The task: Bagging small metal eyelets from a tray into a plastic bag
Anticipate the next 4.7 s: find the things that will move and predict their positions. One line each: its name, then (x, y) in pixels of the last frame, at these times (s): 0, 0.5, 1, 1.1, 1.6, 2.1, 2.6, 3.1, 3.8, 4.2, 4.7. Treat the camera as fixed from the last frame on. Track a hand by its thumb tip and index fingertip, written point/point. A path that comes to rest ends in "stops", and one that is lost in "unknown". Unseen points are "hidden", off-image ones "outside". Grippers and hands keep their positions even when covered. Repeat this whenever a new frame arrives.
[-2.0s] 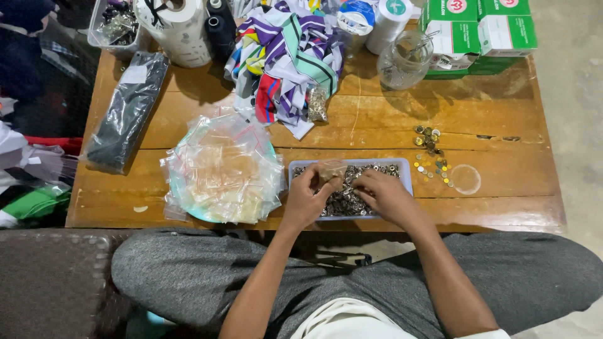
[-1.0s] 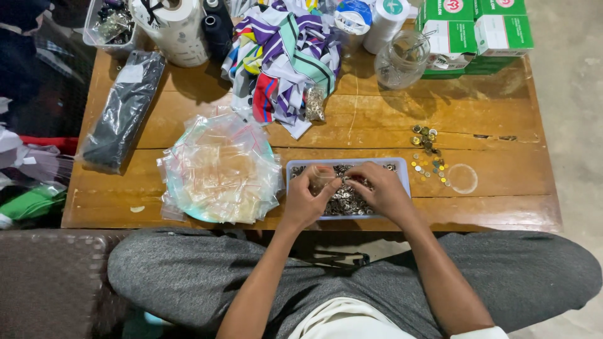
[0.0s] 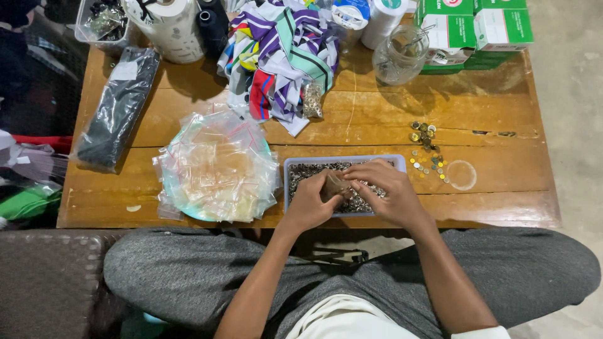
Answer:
small clear plastic bag of eyelets: (334, 186) (327, 178) (326, 177) (327, 178) (338, 185) (337, 180) (330, 176) (332, 178) (324, 178) (325, 174) (320, 173)
left hand: (344, 197)/(344, 179) (345, 186)/(335, 166) (344, 186)/(336, 167) (342, 186)/(338, 176) (350, 197)/(347, 183) (349, 192)/(345, 170) (340, 182)/(336, 163) (350, 191)/(340, 162) (339, 182)/(330, 164) (340, 182)/(335, 172) (336, 176)/(330, 161)
right hand: (352, 184)/(345, 180) (367, 183)/(363, 170) (367, 177)/(360, 169) (365, 175)/(360, 169) (360, 182)/(359, 169) (366, 177)/(360, 166) (361, 190)/(353, 179) (363, 190)/(350, 177) (370, 184)/(358, 173) (362, 180)/(356, 168) (365, 177)/(360, 168)

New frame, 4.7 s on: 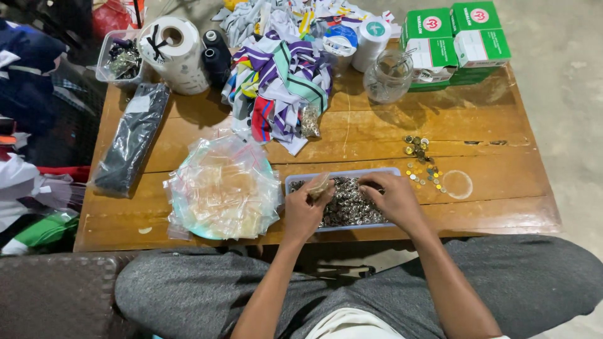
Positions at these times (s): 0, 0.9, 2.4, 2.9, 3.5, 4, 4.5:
small clear plastic bag of eyelets: (318, 186) (318, 185) (317, 185) (322, 189) (338, 200) (329, 190) (324, 189)
left hand: (333, 189)/(328, 175) (323, 186)/(320, 173) (331, 185)/(329, 181) (334, 187)/(335, 184) (344, 212)/(345, 193) (339, 198)/(335, 181) (337, 193)/(333, 180)
right hand: (362, 189)/(356, 181) (368, 185)/(359, 178) (354, 197)/(353, 188) (353, 193)/(355, 189) (342, 197)/(341, 194) (349, 202)/(342, 186) (347, 199)/(345, 193)

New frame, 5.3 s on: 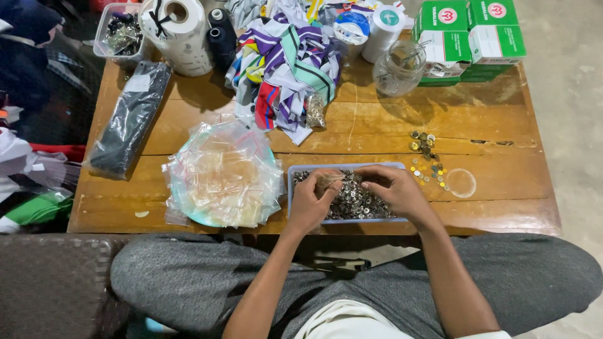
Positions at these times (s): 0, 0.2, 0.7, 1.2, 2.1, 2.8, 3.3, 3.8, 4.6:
small clear plastic bag of eyelets: (327, 182) (327, 183) (328, 183) (328, 184) (328, 183) (335, 187) (339, 189) stops
left hand: (338, 184)/(337, 179) (338, 185)/(338, 180) (338, 185)/(337, 181) (340, 186)/(339, 181) (343, 187)/(340, 180) (351, 195)/(343, 181) (353, 199)/(344, 184) (353, 198)/(345, 182) (351, 202)/(347, 187)
right hand: (361, 186)/(354, 171) (360, 190)/(357, 175) (379, 182)/(367, 170) (360, 190)/(358, 181) (361, 193)/(359, 186) (366, 185)/(371, 184) (360, 183)/(359, 172) (365, 175)/(363, 173) (351, 185)/(347, 179)

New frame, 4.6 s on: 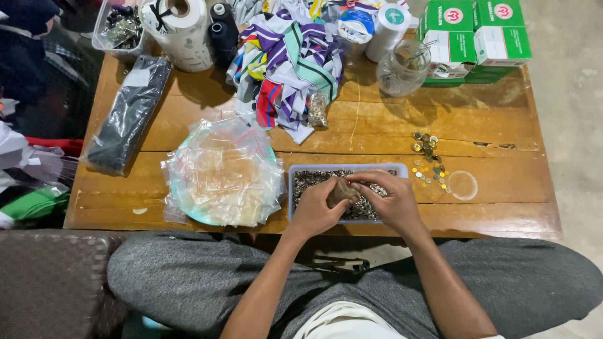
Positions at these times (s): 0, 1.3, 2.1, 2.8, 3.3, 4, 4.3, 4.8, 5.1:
small clear plastic bag of eyelets: (343, 191) (331, 180) (332, 182) (342, 193) (330, 182) (326, 180) (324, 180) (329, 181) (332, 185)
left hand: (352, 203)/(349, 188) (345, 189)/(337, 171) (345, 190)/(340, 175) (349, 207)/(350, 192) (349, 190)/(339, 170) (339, 181)/(336, 170) (337, 178)/(335, 168) (339, 187)/(336, 172) (347, 189)/(338, 175)
right hand: (353, 186)/(350, 179) (368, 193)/(359, 182) (361, 196)/(354, 186) (355, 191)/(351, 186) (354, 193)/(360, 176) (359, 189)/(349, 175) (359, 185)/(351, 174) (360, 189)/(353, 176) (357, 184)/(353, 178)

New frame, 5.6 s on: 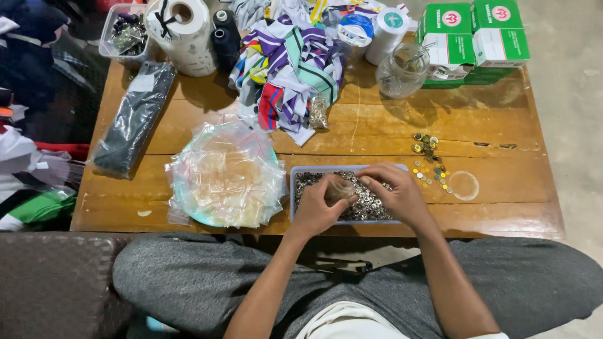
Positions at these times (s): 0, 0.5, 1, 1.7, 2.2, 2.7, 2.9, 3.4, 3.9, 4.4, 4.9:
small clear plastic bag of eyelets: (339, 189) (328, 182) (329, 183) (328, 183) (332, 185) (341, 193) (341, 188) (337, 187) (334, 185) stops
left hand: (354, 201)/(344, 186) (342, 185)/(336, 172) (342, 183)/(339, 176) (342, 186)/(336, 179) (346, 187)/(342, 182) (351, 203)/(350, 188) (353, 198)/(349, 182) (349, 192)/(344, 178) (344, 183)/(345, 176) stops
right hand: (362, 179)/(356, 176) (363, 196)/(356, 188) (365, 189)/(356, 181) (359, 189)/(351, 180) (360, 184)/(352, 179) (353, 190)/(346, 185) (363, 176)/(356, 170) (359, 195)/(352, 187) (364, 189)/(356, 180) (363, 183)/(356, 176) (359, 189)/(354, 181)

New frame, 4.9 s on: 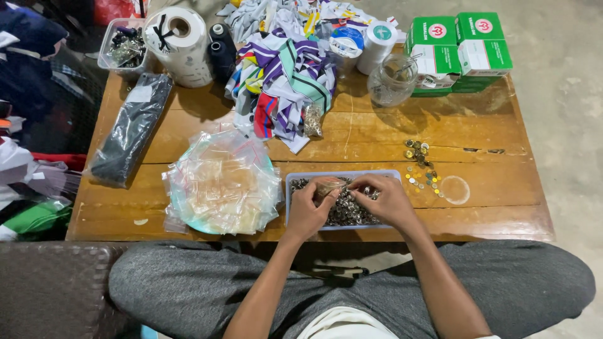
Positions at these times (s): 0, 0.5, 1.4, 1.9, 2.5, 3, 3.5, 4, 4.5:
small clear plastic bag of eyelets: (327, 188) (327, 188) (337, 199) (328, 188) (326, 186) (320, 187) stops
left hand: (336, 192)/(337, 183) (336, 191)/(336, 186) (345, 212)/(344, 194) (339, 194)/(337, 182) (333, 186)/(333, 181) (338, 190)/(327, 183) (335, 186)/(322, 177) stops

